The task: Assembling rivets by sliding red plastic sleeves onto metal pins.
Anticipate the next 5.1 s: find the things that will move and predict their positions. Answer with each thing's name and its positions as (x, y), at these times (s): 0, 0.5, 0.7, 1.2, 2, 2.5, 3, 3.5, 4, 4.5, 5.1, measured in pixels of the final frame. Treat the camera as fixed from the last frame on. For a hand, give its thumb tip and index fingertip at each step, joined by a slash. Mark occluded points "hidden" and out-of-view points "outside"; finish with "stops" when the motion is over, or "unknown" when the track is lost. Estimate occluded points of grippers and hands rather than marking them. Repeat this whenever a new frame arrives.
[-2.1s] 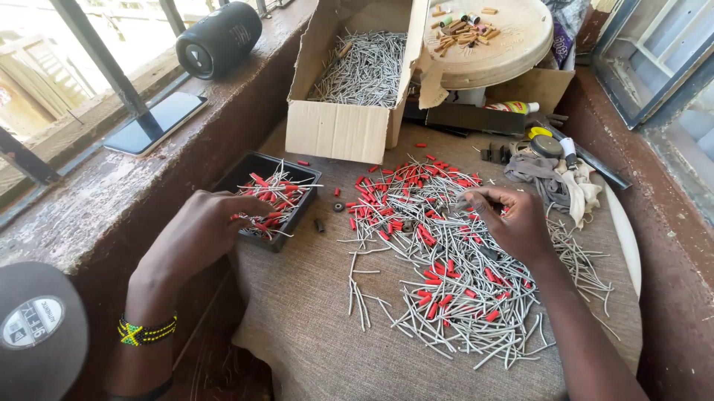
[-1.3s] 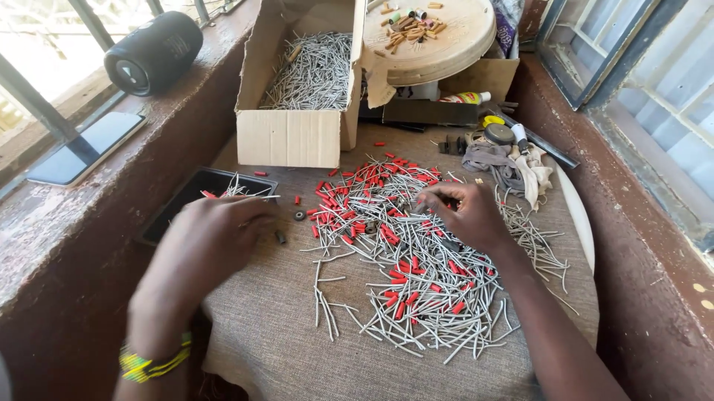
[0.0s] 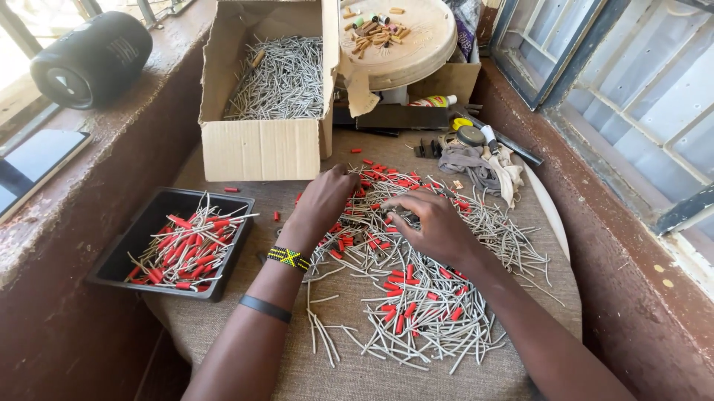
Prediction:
red plastic sleeve: hidden hidden hidden (363, 184) (372, 182) (380, 164) (393, 170) (386, 162) (390, 164) (397, 172) (399, 171)
thin metal pin: hidden hidden hidden (381, 194) (393, 193) (399, 169) (405, 170) (397, 158) (404, 156) (407, 170) (409, 171)
left hand: (341, 189)/(355, 188) (338, 194)/(349, 195) (344, 197)/(349, 193) (364, 187)/(364, 182) (376, 181)/(381, 174) (375, 159)/(380, 159) (390, 170)/(390, 166) (378, 160)/(382, 158) (385, 164)/(387, 159) (394, 173)/(394, 172) (395, 171)/(395, 170)
right hand: (394, 218)/(384, 207) (390, 219)/(379, 203) (392, 217)/(390, 207) (400, 206)/(386, 198) (405, 192)/(398, 188) (417, 166)/(416, 163) (414, 167)/(413, 162) (426, 159)/(421, 153) (429, 159)/(422, 149) (425, 163)/(416, 158) (426, 163)/(415, 162)

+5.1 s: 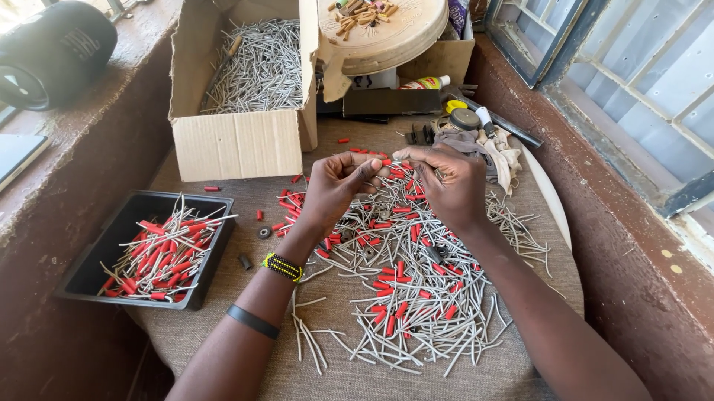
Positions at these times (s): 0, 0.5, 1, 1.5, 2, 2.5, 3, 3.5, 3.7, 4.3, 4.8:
red plastic sleeve: (386, 163) (391, 170) (371, 166) (364, 164) (368, 163) (369, 170) (372, 167) (369, 168) (366, 169) (371, 169) (373, 184)
thin metal pin: (396, 163) (397, 166) (395, 164) (395, 162) (391, 162) (389, 167) (387, 165) (381, 168) (382, 169) (385, 167) (384, 182)
left hand: (382, 163)/(383, 161) (389, 169)/(391, 168) (384, 165)/(385, 164) (379, 164)/(378, 163) (378, 162)/(377, 162) (381, 177)/(377, 164) (381, 170)/(379, 177) (374, 169)/(374, 166) (375, 171)/(375, 180) (377, 174)/(379, 175) (384, 182)/(376, 197)
right hand: (414, 153)/(402, 152) (408, 156)/(397, 155) (412, 151)/(403, 147) (431, 155)/(413, 145) (408, 156)/(404, 151) (406, 160)/(403, 161) (402, 159)/(397, 160) (393, 170)/(388, 173) (388, 170)/(386, 171) (401, 164)/(396, 166) (394, 174)/(391, 184)

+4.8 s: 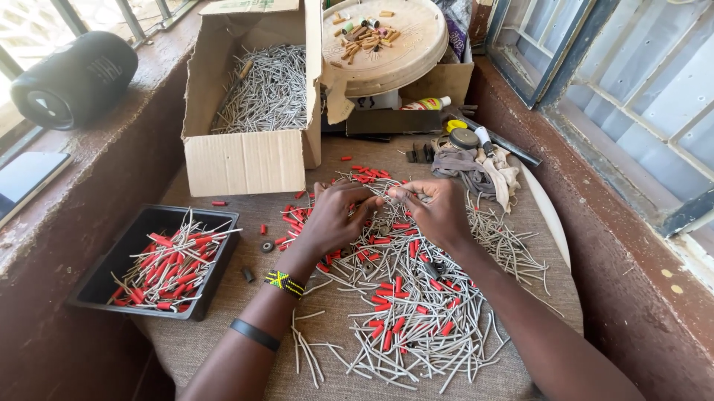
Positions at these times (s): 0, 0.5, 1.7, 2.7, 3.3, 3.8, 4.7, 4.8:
red plastic sleeve: (374, 199) (375, 194) (361, 174) (369, 182) (369, 181) (376, 188) stops
thin metal pin: (384, 197) (386, 192) (376, 173) (380, 183) (376, 182) (382, 188) hidden hidden
left hand: (383, 198)/(376, 212) (379, 192)/(384, 204) (369, 179)/(367, 171) (373, 186)/(375, 180) (372, 182)/(369, 180) (378, 191)/(377, 184) stops
right hand: (394, 190)/(391, 200) (400, 188)/(395, 184) (433, 158)/(424, 160) (402, 182)/(384, 167) (421, 186)/(421, 177) (418, 199)/(411, 199) (415, 185)/(417, 182) (411, 182)/(417, 179)

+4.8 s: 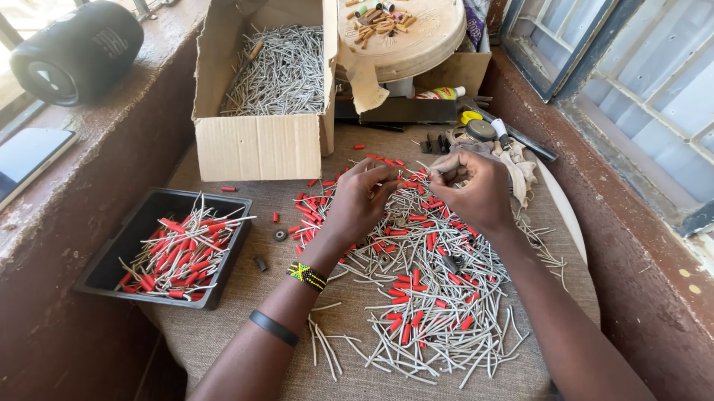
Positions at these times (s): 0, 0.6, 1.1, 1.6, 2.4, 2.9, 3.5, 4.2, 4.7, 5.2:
left hand: (397, 183)/(402, 175) (399, 185)/(402, 174) (402, 183)/(410, 173) (402, 184)/(415, 177) (404, 174)/(410, 168) (400, 174)/(406, 169) (404, 174)/(408, 171) (178, 256)/(183, 243) (383, 169)/(395, 166) (388, 166)/(400, 165)
right hand: (432, 174)/(439, 171) (433, 172)/(424, 163) (436, 167)/(426, 160) (430, 169)/(422, 166) (430, 167)/(430, 163) (427, 171)/(424, 168) (422, 171)/(424, 160) (429, 175)/(422, 172) (442, 164)/(435, 163) (448, 164)/(443, 164)

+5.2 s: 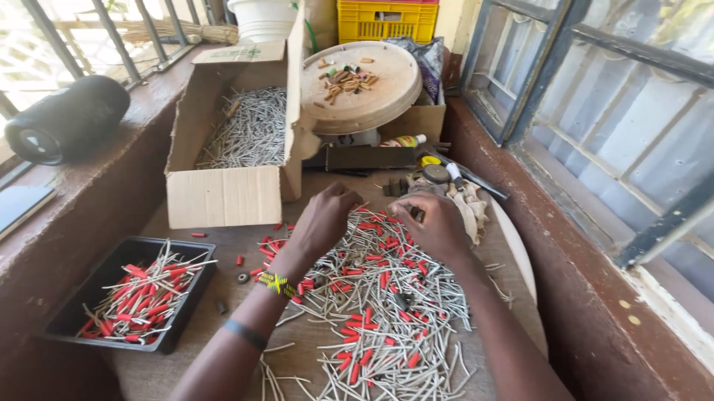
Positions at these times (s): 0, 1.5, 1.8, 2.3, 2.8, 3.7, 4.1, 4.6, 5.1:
thin metal pin: hidden hidden hidden hidden hidden (352, 202) (345, 205) (336, 202) (336, 201)
left hand: (348, 207)/(360, 206) (322, 217)/(327, 214) (327, 210)/(330, 208) (329, 210)/(328, 211) (336, 216)/(335, 210) (334, 217)/(330, 205) (338, 219)/(331, 208) (325, 209)/(322, 205) (323, 207)/(321, 204)
right hand: (396, 205)/(393, 205) (358, 238)/(353, 236) (362, 216)/(355, 212) (369, 223)/(364, 217) (357, 249)/(353, 240) (360, 210)/(356, 202) (354, 213)/(347, 204) (351, 211)/(349, 201) (350, 208)/(344, 202)

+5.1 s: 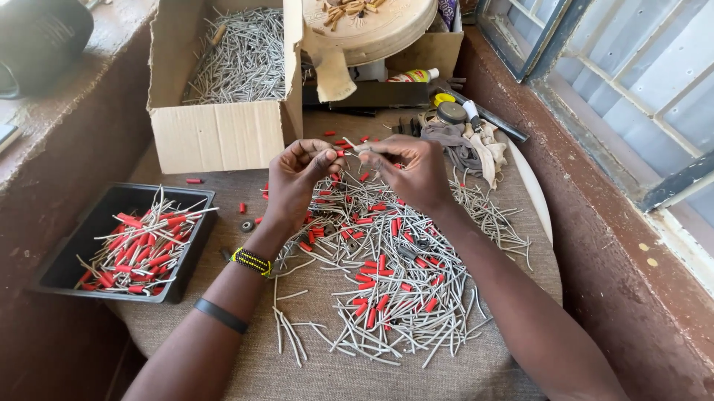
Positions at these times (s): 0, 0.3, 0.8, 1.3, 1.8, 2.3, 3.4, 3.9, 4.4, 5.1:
thin metal pin: (350, 144) hidden hidden hidden hidden (367, 154) (366, 145) (376, 135) (374, 131) hidden
left hand: (336, 151)/(333, 148) (339, 155)/(331, 149) (338, 154)/(330, 149) (340, 153)/(332, 149) (342, 156)/(332, 148) (347, 163)/(341, 152) (344, 151)/(338, 145) (348, 152)/(339, 135) (328, 142)/(332, 133) (320, 139)/(329, 139)
right hand: (366, 152)/(360, 145) (378, 154)/(371, 145) (377, 151)/(368, 146) (379, 150)/(370, 148) (373, 152)/(366, 153) (366, 169)/(360, 173) (362, 156)/(355, 154) (362, 150)/(358, 143) (370, 147)/(363, 144) (367, 148)/(356, 137)

